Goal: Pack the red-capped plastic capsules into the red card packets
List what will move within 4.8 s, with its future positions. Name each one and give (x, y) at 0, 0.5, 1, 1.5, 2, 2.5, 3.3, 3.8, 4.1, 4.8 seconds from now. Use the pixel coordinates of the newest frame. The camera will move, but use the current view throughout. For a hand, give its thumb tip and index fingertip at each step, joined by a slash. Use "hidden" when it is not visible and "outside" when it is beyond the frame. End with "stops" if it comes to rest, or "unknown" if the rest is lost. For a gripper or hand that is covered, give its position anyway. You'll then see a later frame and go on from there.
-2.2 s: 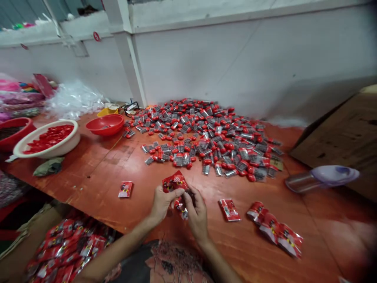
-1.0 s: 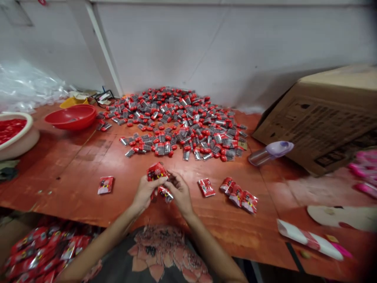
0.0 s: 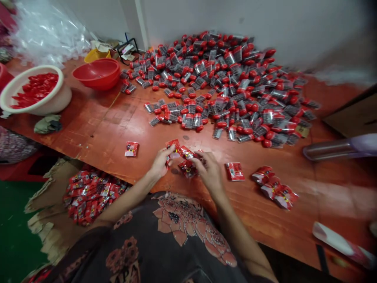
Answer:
red card packet: (173, 146) (170, 142) (166, 140) (168, 140) (168, 140) (171, 142) (172, 143) (171, 145) (177, 149) (178, 153)
red-capped plastic capsule: hidden hidden (195, 124) (182, 143) (182, 144) (184, 147) (182, 151) (181, 150) (183, 153) (183, 159)
left hand: (176, 145)/(175, 150) (170, 139)/(169, 146) (167, 135)/(166, 140) (169, 135)/(170, 142) (170, 136)/(169, 141) (173, 138)/(171, 141) (171, 138)/(170, 144) (182, 151)/(174, 137) (186, 154)/(180, 147) (182, 157)/(178, 147)
right hand: (192, 159)/(193, 152) (195, 123)/(194, 122) (196, 127)/(197, 119) (186, 152)/(187, 138) (187, 155)/(189, 140) (192, 156)/(194, 140) (187, 160)/(188, 146) (187, 162)/(186, 149) (186, 161)/(188, 149) (186, 165)/(185, 157)

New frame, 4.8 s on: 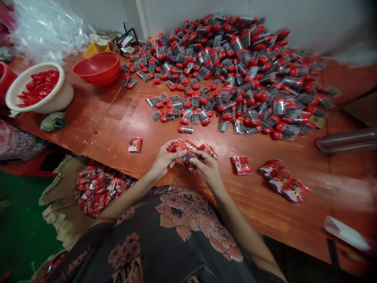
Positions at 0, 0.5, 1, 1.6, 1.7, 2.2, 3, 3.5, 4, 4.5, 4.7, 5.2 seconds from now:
red card packet: (181, 146) (186, 150) (189, 149) (186, 146) (186, 146) (186, 146) hidden hidden hidden hidden hidden hidden
red card packet: hidden hidden (171, 157) (168, 152) (169, 153) (167, 145) (167, 138) (168, 137) (172, 139) (176, 144) (180, 147) (186, 154)
red-capped plastic capsule: (186, 129) (186, 129) (186, 129) (186, 129) (186, 129) (184, 130) (183, 142) (181, 145) (183, 148) (186, 153) (189, 156) hidden
left hand: (186, 151)/(181, 141) (187, 156)/(182, 147) (175, 142)/(175, 137) (163, 138)/(169, 131) (163, 139)/(170, 133) (170, 143)/(168, 147) (171, 134)/(170, 138) (175, 139)/(171, 139) (183, 147)/(180, 141) (183, 148)/(179, 136) (188, 153)/(182, 137) (196, 161)/(191, 149)
right hand: (190, 159)/(189, 151) (189, 163)/(188, 155) (187, 157)/(186, 151) (170, 158)/(173, 142) (173, 156)/(175, 139) (189, 129)/(184, 127) (185, 149)/(184, 139) (182, 153)/(182, 142) (186, 154)/(184, 144) (187, 162)/(186, 147) (189, 162)/(191, 147) (189, 167)/(194, 163)

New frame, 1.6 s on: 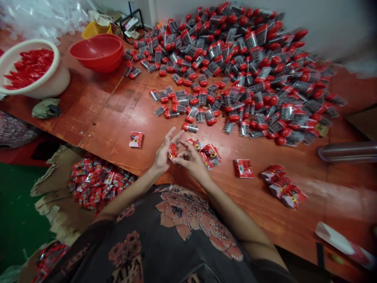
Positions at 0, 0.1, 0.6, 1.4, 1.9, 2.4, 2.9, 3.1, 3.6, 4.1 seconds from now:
red card packet: (173, 151) (173, 152) (171, 143) (172, 136) (175, 135) (179, 138) (183, 144) (186, 146) (191, 154) (195, 158)
bunch of filled red packets: (208, 156) (208, 156) (208, 156) (208, 156) (208, 156) (208, 156) (208, 156) (208, 156) (208, 156) (200, 157)
red-capped plastic capsule: (190, 127) (190, 127) (189, 128) (189, 142) (187, 145) (189, 149) (192, 153) (195, 156) hidden hidden
left hand: (169, 136)/(175, 129) (169, 137)/(176, 130) (175, 142)/(173, 145) (177, 132)/(175, 136) (183, 138)/(177, 138) (190, 148)/(187, 140) (190, 148)/(185, 134) (195, 153)/(188, 136) (201, 163)/(196, 149) (196, 175)/(191, 138)
right hand: (174, 158)/(178, 141) (177, 155)/(181, 138) (194, 127)/(190, 124) (191, 149)/(190, 138) (189, 153)/(188, 141) (193, 155)/(190, 144) (193, 162)/(193, 147) (195, 163)/(197, 147) (194, 167)/(198, 164) (197, 174)/(199, 146)

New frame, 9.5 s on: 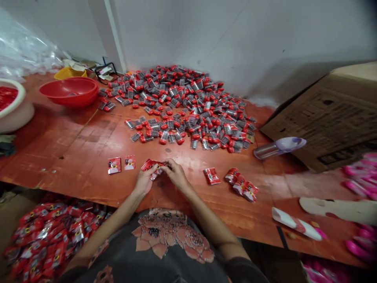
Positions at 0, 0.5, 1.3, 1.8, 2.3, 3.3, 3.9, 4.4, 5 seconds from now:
stack of empty red card packets: (153, 167) (151, 165) (155, 160) (157, 160) (181, 134) (175, 134) (156, 132) (156, 136) (141, 144)
left hand: (158, 165)/(157, 163) (159, 162)/(156, 163) (161, 158)/(159, 159) (162, 158)/(160, 159) (184, 135)/(186, 129) (181, 134)/(181, 131) (165, 133)/(164, 131) (163, 137)/(163, 135) (148, 147)/(148, 144)
right hand: (163, 165)/(160, 163) (189, 135)/(185, 134) (193, 114)/(193, 112) (187, 121)/(189, 118) (189, 129)/(184, 128) (189, 120)/(186, 112) (189, 112)/(189, 113) (171, 114)/(169, 115) (153, 137)/(152, 131)

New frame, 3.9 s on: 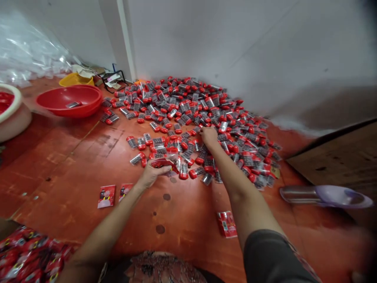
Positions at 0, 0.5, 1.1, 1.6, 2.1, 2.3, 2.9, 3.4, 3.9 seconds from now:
stack of empty red card packets: (161, 164) (159, 169) (139, 181) (91, 204) (102, 205) (119, 206) (85, 219) (49, 248) (83, 182)
left hand: (171, 167)/(171, 163) (169, 173)/(169, 168) (147, 187)/(149, 180) (97, 198)/(96, 197) (114, 201)/(113, 197) (130, 205)/(129, 200) (97, 213)/(96, 211) (55, 238)/(57, 237) (92, 183)/(89, 175)
right hand: (201, 132)/(201, 133) (181, 144)/(179, 143) (156, 173)/(156, 162) (122, 160)/(121, 156) (118, 185)/(118, 180) (134, 205)/(136, 193) (136, 195)/(134, 193) (41, 193)/(40, 188) (112, 154)/(114, 153)

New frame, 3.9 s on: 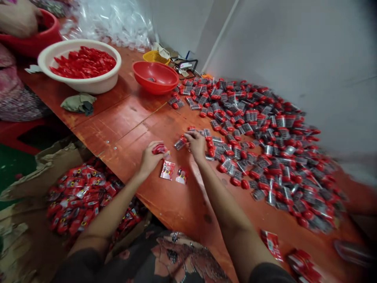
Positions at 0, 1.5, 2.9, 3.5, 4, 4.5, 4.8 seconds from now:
stack of empty red card packets: (160, 149) (172, 142) (177, 159) (176, 142) (173, 143) (170, 140) (166, 137)
left hand: (168, 153)/(165, 145) (177, 144)/(172, 142) (189, 163)/(183, 158) (176, 147)/(176, 143) (174, 147)/(176, 143) (175, 145)/(172, 137) (176, 142)/(170, 137)
right hand: (182, 133)/(180, 133) (211, 164)/(205, 158) (250, 174)/(243, 173) (184, 136)/(182, 135) (180, 136)/(178, 139) (227, 153)/(229, 145) (240, 184)/(236, 176)

